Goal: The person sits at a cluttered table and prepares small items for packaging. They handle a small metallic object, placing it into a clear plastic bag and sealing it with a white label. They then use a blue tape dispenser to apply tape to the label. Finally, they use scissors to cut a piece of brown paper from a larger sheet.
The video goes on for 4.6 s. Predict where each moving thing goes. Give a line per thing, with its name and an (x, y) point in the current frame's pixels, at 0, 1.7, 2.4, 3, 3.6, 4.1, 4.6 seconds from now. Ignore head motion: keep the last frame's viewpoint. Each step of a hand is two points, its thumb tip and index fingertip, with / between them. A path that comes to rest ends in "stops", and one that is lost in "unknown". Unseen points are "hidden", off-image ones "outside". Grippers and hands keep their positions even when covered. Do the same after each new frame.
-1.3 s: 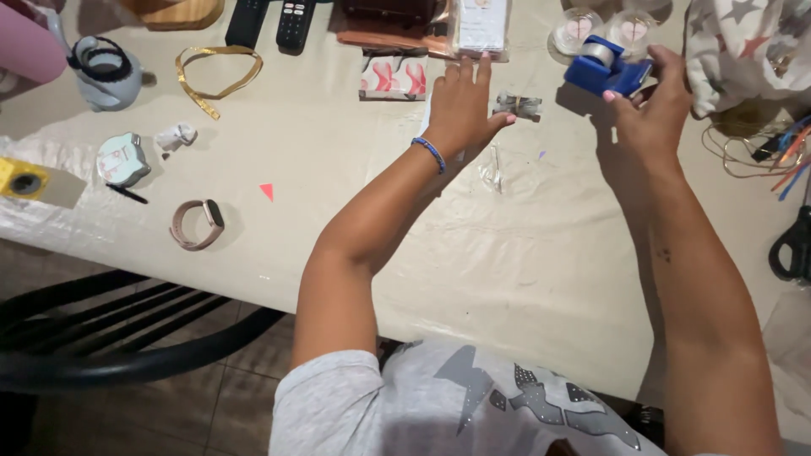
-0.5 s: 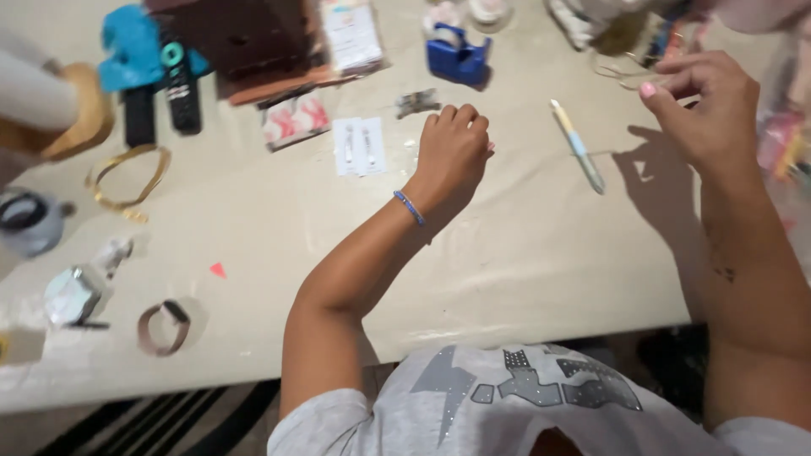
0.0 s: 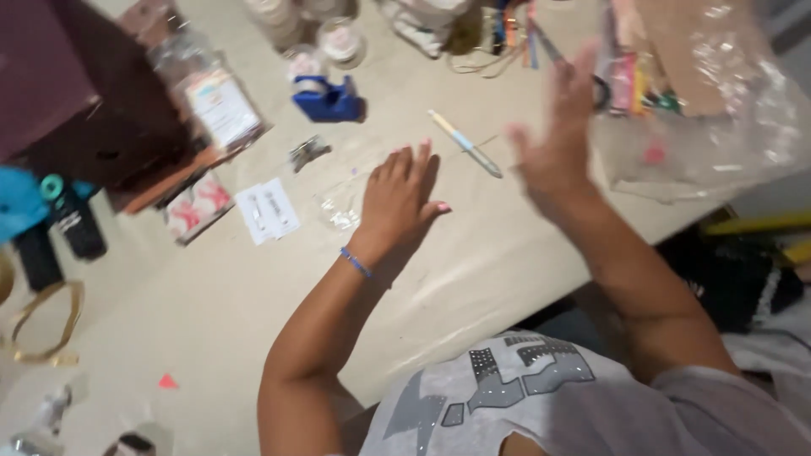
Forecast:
large brown paper sheet: (697, 57) (807, 116) (409, 116) (367, 191) (376, 193) (422, 216) (418, 204)
torn brown paper scrap: hidden hidden hidden (289, 156) (289, 156) (289, 156) (365, 99)
left hand: (453, 208)/(431, 145) (674, 112)/(665, 103) (381, 139)/(376, 143) (360, 238)/(348, 213) (364, 243)/(356, 219) (377, 255)/(374, 231) (381, 254)/(378, 229)

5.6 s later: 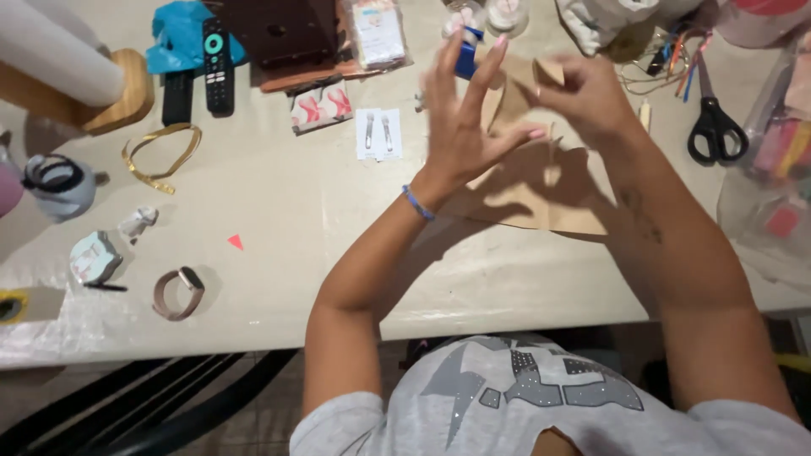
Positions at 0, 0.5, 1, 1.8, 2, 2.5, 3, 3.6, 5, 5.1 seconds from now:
large brown paper sheet: (532, 177) (532, 177) (532, 177) (532, 177) (532, 177) (532, 177) (542, 173) (531, 165) (584, 111) (571, 113)
torn brown paper scrap: (530, 89) (468, 90) hidden hidden hidden (194, 267) stops
black-handled scissors: (712, 117) (712, 117) (712, 117) (712, 117) (712, 117) (712, 117) (718, 113) (753, 127) (533, 238) (530, 232)
left hand: (541, 128)/(502, 48) (470, 80)/(482, 85) (485, 125)/(478, 93) (357, 200)/(361, 187) (249, 244)/(251, 179) (476, 206)/(471, 178) (488, 175)/(450, 102) (479, 153)/(474, 89) (496, 119)/(496, 81) (500, 122)/(500, 83)
right hand: (526, 87)/(535, 88) (514, 150)/(508, 130) (499, 181)/(496, 156) (405, 249)/(387, 213) (364, 266)/(330, 231) (493, 210)/(491, 188) (712, 129)/(758, 136) (720, 152)/(740, 163) (533, 276)/(520, 287) (529, 271)/(515, 280)

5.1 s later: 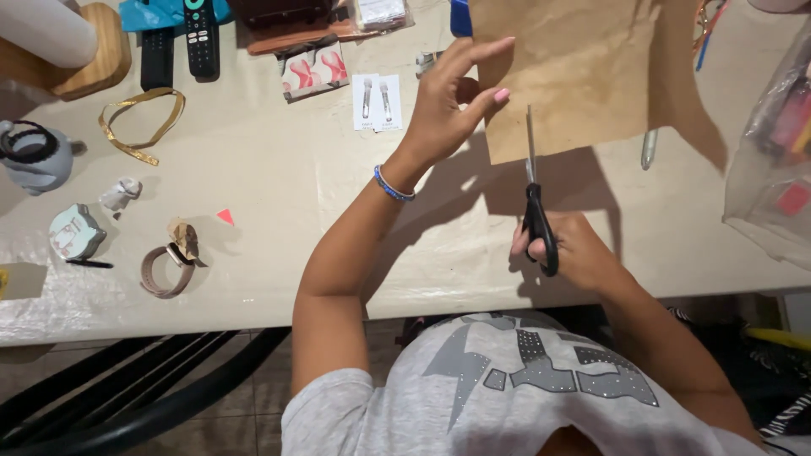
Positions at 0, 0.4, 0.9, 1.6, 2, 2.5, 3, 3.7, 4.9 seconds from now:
large brown paper sheet: (589, 73) (581, 76) (583, 80) (579, 79) (596, 93) (580, 100) (595, 118) (589, 136) (605, 137)
black-handled scissors: (535, 203) (537, 200) (539, 200) (540, 202) (551, 195) (550, 194) (558, 187) (559, 171) (572, 153)
left hand: (508, 85)/(511, 41) (510, 89)/(515, 45) (512, 94)/(518, 45) (513, 99)/(506, 28) (531, 120)/(529, 49) (528, 111)/(528, 57) (534, 125)/(541, 70) (536, 134)/(538, 88) (545, 151)/(548, 102)
right hand: (533, 243)/(517, 253) (530, 237)/(522, 249) (529, 242)/(523, 249) (528, 241)/(526, 252) (541, 228)/(526, 240) (535, 229)/(527, 244) (535, 222)/(531, 240) (539, 205)/(528, 239) (551, 181)/(552, 219)

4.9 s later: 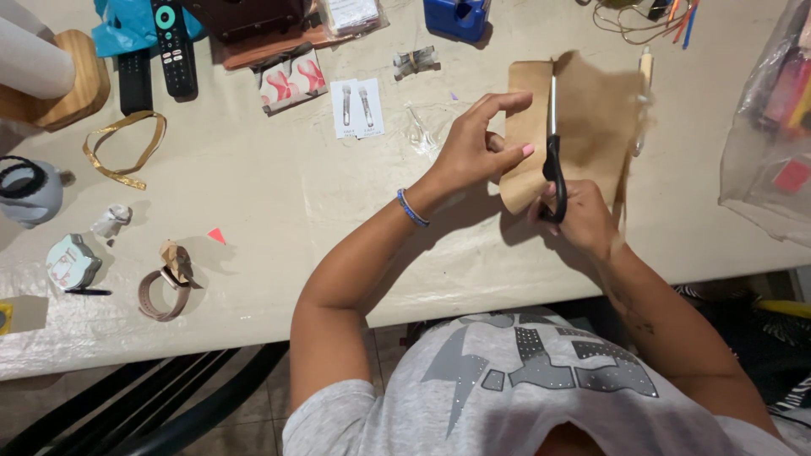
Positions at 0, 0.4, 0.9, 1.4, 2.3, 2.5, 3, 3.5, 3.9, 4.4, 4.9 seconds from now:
large brown paper sheet: (588, 129) (574, 124) (610, 158) (633, 127) (649, 113) stops
black-handled scissors: (554, 149) (625, 132) (568, 69) (650, 38) (613, 109) (604, 105) (596, 102) (595, 104) (594, 104) (613, 102) (542, 92)
brown paper strip: hidden (502, 150) (478, 143) (485, 82) (506, 99) (514, 110) (514, 108) (513, 109) (514, 109) (472, 177) (508, 143)
left hand: (528, 147)/(528, 96) (507, 144)/(523, 96) (487, 136)/(502, 76) (479, 96)/(481, 68) (496, 117)/(502, 61) (504, 126)/(511, 67) (506, 125)/(511, 67) (507, 124)/(512, 66) (507, 125)/(512, 67) (481, 142)/(482, 88) (509, 114)/(507, 100)
right hand: (538, 176)/(542, 214) (577, 161)/(562, 162) (533, 94)/(527, 117) (628, 49)/(650, 50) (646, 148)/(670, 135) (637, 142)/(656, 134) (627, 140)/(621, 140) (625, 140)/(640, 140) (625, 139)/(650, 139) (639, 135)/(687, 115) (549, 134)/(542, 138)

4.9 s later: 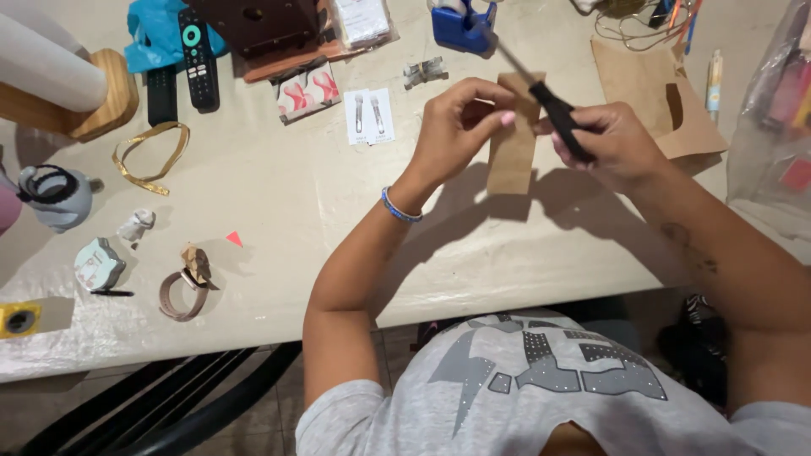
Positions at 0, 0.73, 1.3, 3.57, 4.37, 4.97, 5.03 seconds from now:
black-handled scissors: (545, 96) (608, 132) (592, 131) (550, 108) stops
pastel multicolor pen: (715, 84) hidden hidden hidden (702, 59) (579, 105) (579, 105)
brown paper strip: (513, 146) (519, 105) (523, 109) (484, 118) stops
bunch of metal hair clips: (424, 72) (424, 72) (424, 72) (424, 72) (426, 74) (451, 63) (450, 64)
left hand: (514, 117)/(511, 104) (515, 133)/(517, 81) (517, 136)/(520, 87) (488, 176)/(467, 128) (421, 84)/(416, 64) (453, 84)/(456, 80) (454, 84)/(455, 82)
right hand: (553, 136)/(546, 140) (656, 169)/(665, 163) (637, 162)/(688, 130) (763, 43)/(760, 26) (678, 57)/(688, 52) (464, 74)/(467, 60) (461, 71)/(462, 62)

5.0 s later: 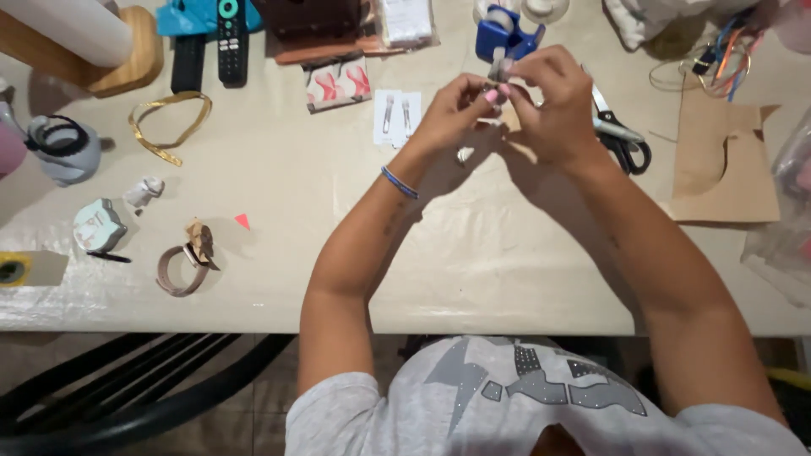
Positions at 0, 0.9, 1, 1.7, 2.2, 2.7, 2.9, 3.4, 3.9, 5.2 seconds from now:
bunch of metal hair clips: (499, 72) (494, 88) (495, 91) (538, 96) (513, 101) (487, 93) (465, 74) (451, 78) (444, 68) (444, 68)
silver metal hair clip: hidden hidden hidden (467, 96) (468, 94) (468, 94) (468, 94) (468, 94) (473, 105) (536, 68)
left hand: (494, 92)/(494, 90) (475, 84)/(482, 95) (476, 85)/(481, 98) (460, 97)/(456, 102) (506, 118)/(505, 121) (472, 92)/(479, 101) (453, 81)/(452, 83) (442, 88)/(455, 60) (454, 105)/(458, 100) (508, 80)/(513, 64)
right hand: (506, 80)/(508, 72) (521, 91)/(525, 91) (526, 84)/(530, 88) (562, 69)/(563, 75) (536, 75)/(538, 78) (544, 66)/(559, 79) (561, 51)/(567, 66) (542, 79)/(564, 63) (514, 96)/(523, 80) (553, 74)/(567, 64)

